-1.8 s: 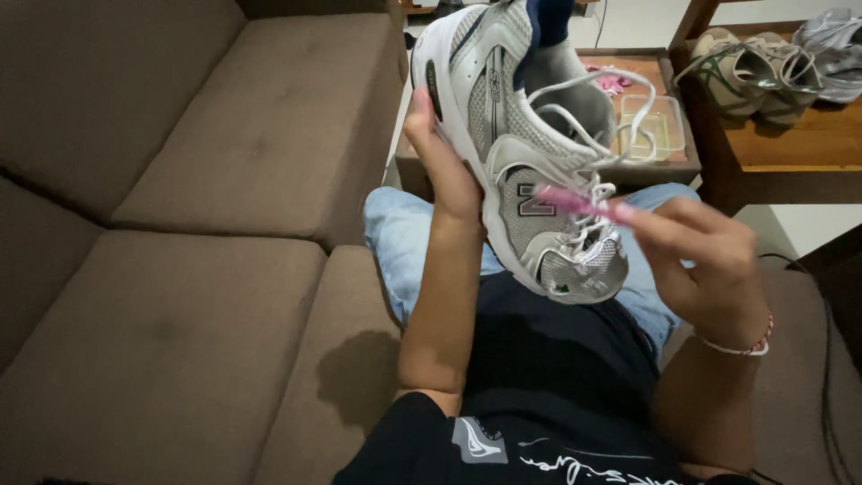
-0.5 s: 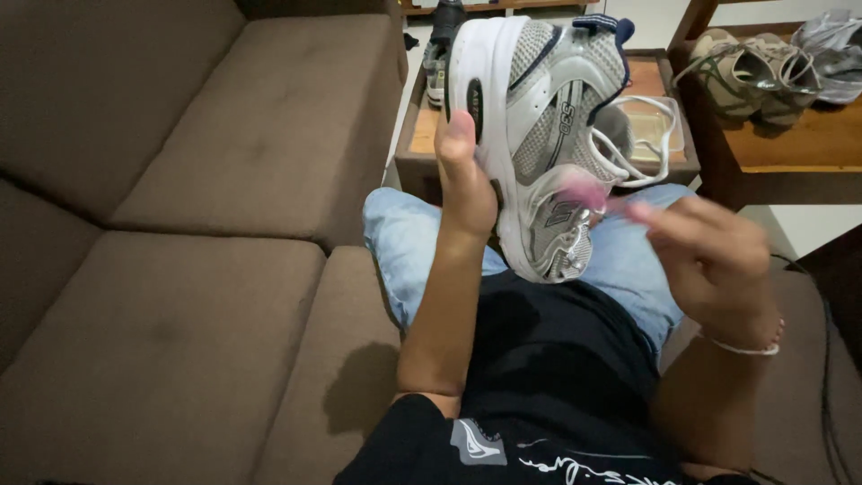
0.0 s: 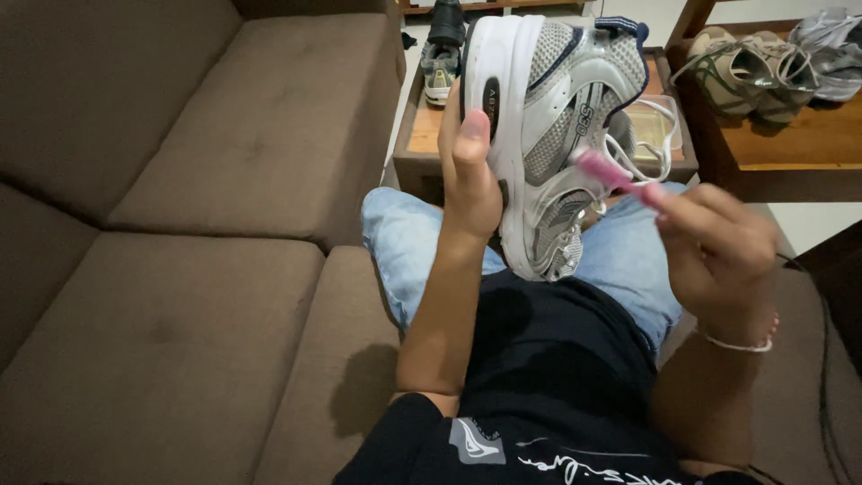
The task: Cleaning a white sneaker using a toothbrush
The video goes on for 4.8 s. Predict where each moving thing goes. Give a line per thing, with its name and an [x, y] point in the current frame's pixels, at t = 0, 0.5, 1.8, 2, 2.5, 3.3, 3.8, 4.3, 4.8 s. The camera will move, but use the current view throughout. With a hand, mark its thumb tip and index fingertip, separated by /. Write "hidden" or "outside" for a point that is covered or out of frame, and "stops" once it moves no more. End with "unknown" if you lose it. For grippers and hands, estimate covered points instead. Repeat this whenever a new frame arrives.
white and silver sneaker with navy trim: [552, 145] [554, 143] [535, 147] [536, 149] [517, 144] [493, 140] [480, 134] [485, 136] [495, 135]
pink toothbrush: [642, 193] [653, 192] [598, 239] [650, 213] [624, 211] [610, 216] [609, 215] [604, 219] [595, 230]
left hand: [476, 113]/[499, 61] [481, 109]/[510, 62] [448, 108]/[486, 65] [449, 113]/[486, 69] [419, 110]/[457, 63] [376, 115]/[412, 57] [359, 128]/[384, 67] [369, 126]/[396, 68] [381, 132]/[412, 76]
right hand: [657, 208]/[650, 187] [669, 200]/[657, 187] [618, 250]/[597, 232] [663, 220]/[654, 210] [644, 216]/[629, 206] [628, 230]/[613, 212] [634, 235]/[614, 208] [624, 235]/[602, 212] [615, 246]/[595, 223]

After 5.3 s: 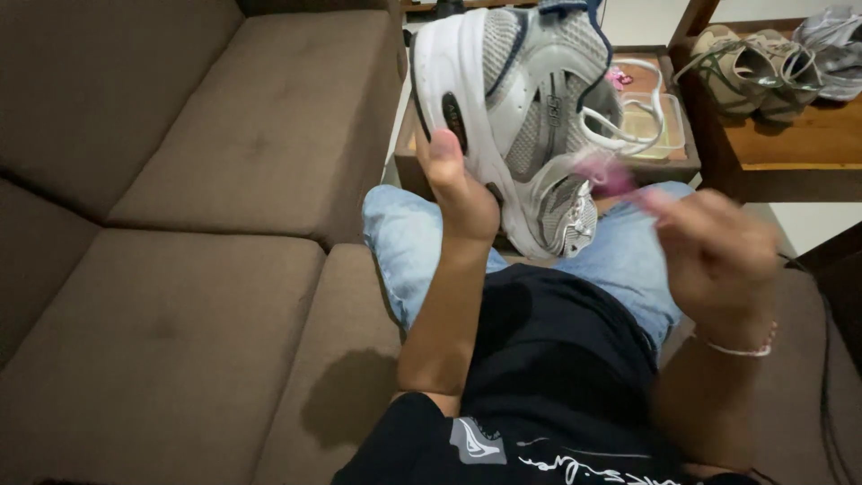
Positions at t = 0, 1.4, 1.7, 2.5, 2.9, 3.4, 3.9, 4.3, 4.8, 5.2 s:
white and silver sneaker with navy trim: [523, 132] [573, 123] [575, 124] [533, 139] [513, 136] [504, 143] [488, 136] [473, 132] [459, 131] [457, 129]
pink toothbrush: [644, 198] [645, 181] [637, 187] [618, 213] [625, 201] [623, 205] [618, 223] [614, 229] [632, 214] [644, 211]
left hand: [441, 130]/[433, 74] [506, 151]/[477, 56] [512, 146]/[474, 54] [448, 117]/[477, 64] [412, 117]/[435, 70] [387, 112]/[423, 53] [364, 121]/[398, 61] [353, 133]/[385, 64] [329, 137]/[340, 71] [327, 143]/[339, 76]
right hand: [662, 213]/[646, 198] [663, 199]/[652, 175] [660, 201]/[645, 184] [636, 230]/[622, 210] [643, 209]/[630, 191] [638, 216]/[625, 197] [632, 248]/[615, 216] [632, 253]/[611, 223] [651, 236]/[627, 207] [664, 232]/[643, 207]

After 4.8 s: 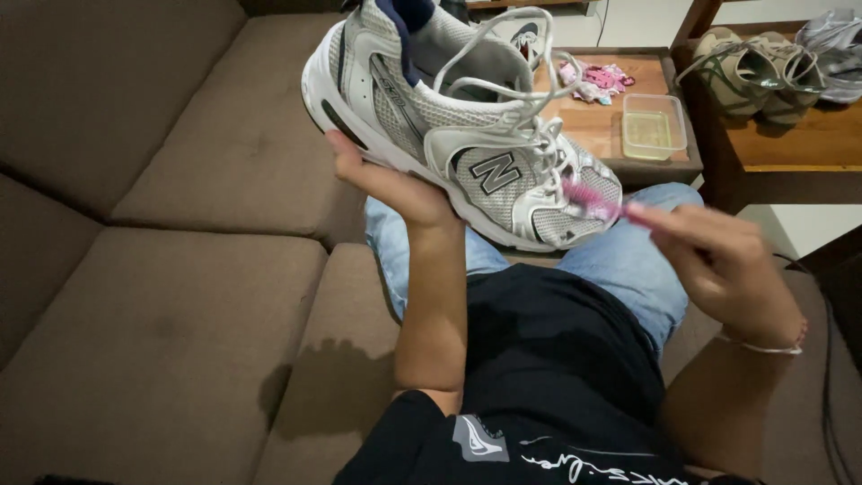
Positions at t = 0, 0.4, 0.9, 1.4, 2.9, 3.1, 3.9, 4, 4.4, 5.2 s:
white and silver sneaker with navy trim: [461, 132] [458, 130] [455, 131] [469, 131] [495, 123] [505, 120] [489, 120] [489, 120] [487, 127] [481, 128]
pink toothbrush: [633, 214] [645, 212] [639, 219] [627, 231] [561, 225] [593, 210] [572, 221] [600, 196] [618, 186] [575, 220]
left hand: [332, 137]/[342, 72] [330, 144]/[342, 78] [326, 145]/[334, 82] [340, 140]/[372, 74] [405, 157]/[422, 97] [414, 153]/[420, 88] [390, 134]/[411, 84] [390, 135]/[411, 80] [381, 134]/[408, 71] [374, 136]/[411, 74]
right hand: [652, 236]/[628, 208] [665, 232]/[644, 208] [660, 241]/[639, 213] [645, 248]/[623, 224] [588, 229]/[567, 218] [607, 221]/[604, 206] [598, 231]/[575, 217] [622, 209]/[609, 190] [634, 206]/[624, 182] [600, 231]/[578, 217]

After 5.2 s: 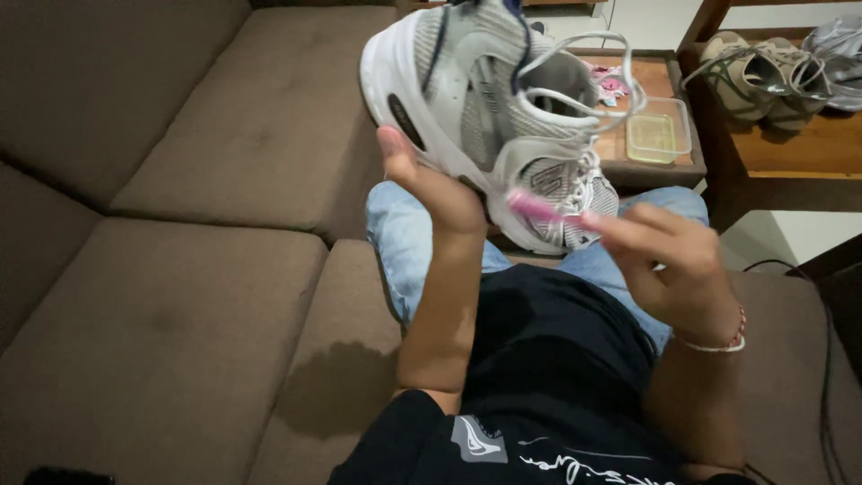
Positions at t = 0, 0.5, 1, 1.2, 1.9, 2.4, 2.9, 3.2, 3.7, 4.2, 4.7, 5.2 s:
white and silver sneaker with navy trim: [490, 127] [477, 128] [449, 122] [474, 93] [637, 129] [624, 121] [606, 131] [595, 134] [593, 136] [597, 136] [590, 133] [587, 128]
pink toothbrush: [582, 222] [611, 223] [652, 183] [647, 205] [744, 151] [657, 184] [617, 206] [620, 211] [654, 202] [666, 204] [649, 202] [669, 182]
left hand: [382, 132]/[421, 71] [351, 136]/[388, 64] [318, 167]/[314, 104] [349, 148]/[351, 100] [594, 122]/[597, 55] [565, 97]/[565, 52] [520, 82]/[533, 59] [506, 85]/[549, 78] [505, 81]/[551, 77] [506, 77]/[563, 57] [498, 83]/[546, 58] [501, 87]/[528, 49]
right hand: [607, 233]/[586, 219] [634, 240]/[613, 221] [670, 217]/[656, 179] [660, 224]/[651, 197] [749, 181]/[753, 143] [673, 201]/[662, 173] [639, 229]/[620, 199] [640, 232]/[621, 204] [665, 217]/[657, 193] [696, 213]/[680, 185] [678, 211]/[652, 196] [682, 200]/[676, 174]

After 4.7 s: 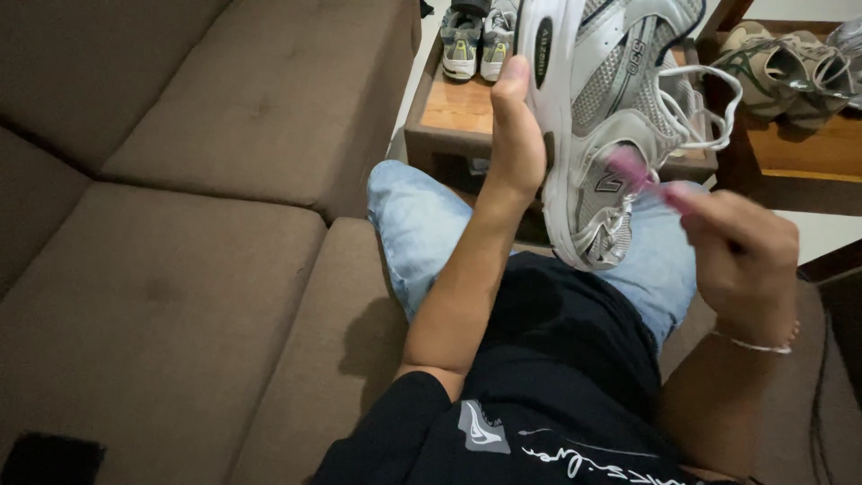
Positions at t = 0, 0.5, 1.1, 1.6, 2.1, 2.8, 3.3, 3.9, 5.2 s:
white and silver sneaker with navy trim: [612, 119] [610, 113] [604, 116] [618, 114] [624, 108] [601, 110] [608, 108] [598, 116] [558, 121]
pink toothbrush: [667, 195] [690, 175] [650, 210] [648, 199] [662, 184] [645, 196] [642, 192] [627, 223] [645, 211]
left hand: [518, 59]/[571, 35] [523, 64]/[554, 23] [520, 73]/[544, 26] [535, 62]/[558, 47] [568, 67]/[549, 22] [480, 71]/[523, 32] [534, 56]/[556, 27] [509, 70]/[544, 31] [450, 61]/[494, 18]
right hand: [696, 206]/[672, 189] [701, 195]/[698, 167] [668, 223]/[653, 204] [685, 207]/[654, 192] [701, 197]/[671, 176] [664, 203]/[648, 184] [668, 204]/[644, 183] [649, 235]/[630, 216] [674, 213]/[649, 201]

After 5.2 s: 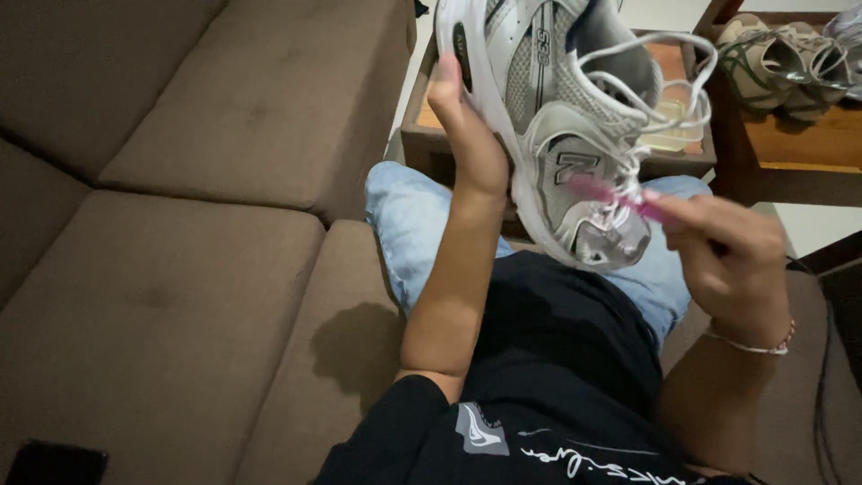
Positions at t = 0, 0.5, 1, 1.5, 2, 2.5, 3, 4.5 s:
white and silver sneaker with navy trim: [555, 119] [539, 108] [526, 103] [508, 104] [485, 108] [476, 120] [475, 121] [599, 98]
pink toothbrush: [644, 207] [626, 242] [642, 241] [642, 240] [653, 231] [681, 207] [683, 200] [714, 173]
left hand: [444, 60]/[488, 16] [419, 57]/[459, 6] [398, 73]/[431, 12] [378, 80]/[412, 17] [352, 108]/[367, 43] [339, 123]/[343, 64] [337, 125]/[337, 68] [606, 65]/[594, 41]
right hand: [673, 209]/[647, 198] [652, 246]/[626, 231] [669, 247]/[645, 233] [672, 251]/[649, 237] [682, 245]/[660, 230] [704, 225]/[687, 204] [703, 215]/[691, 192] [637, 202]/[666, 177]

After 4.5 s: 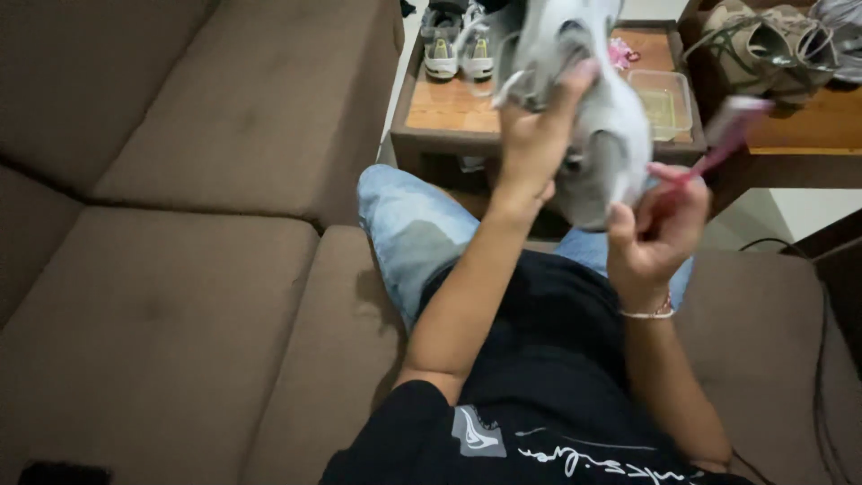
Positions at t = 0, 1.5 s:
white and silver sneaker with navy trim: [582, 97] [622, 113]
pink toothbrush: [698, 170] [707, 101]
left hand: [587, 64]/[575, 40] [615, 129]/[602, 110]
right hand: [622, 200]/[650, 174] [725, 132]/[708, 99]

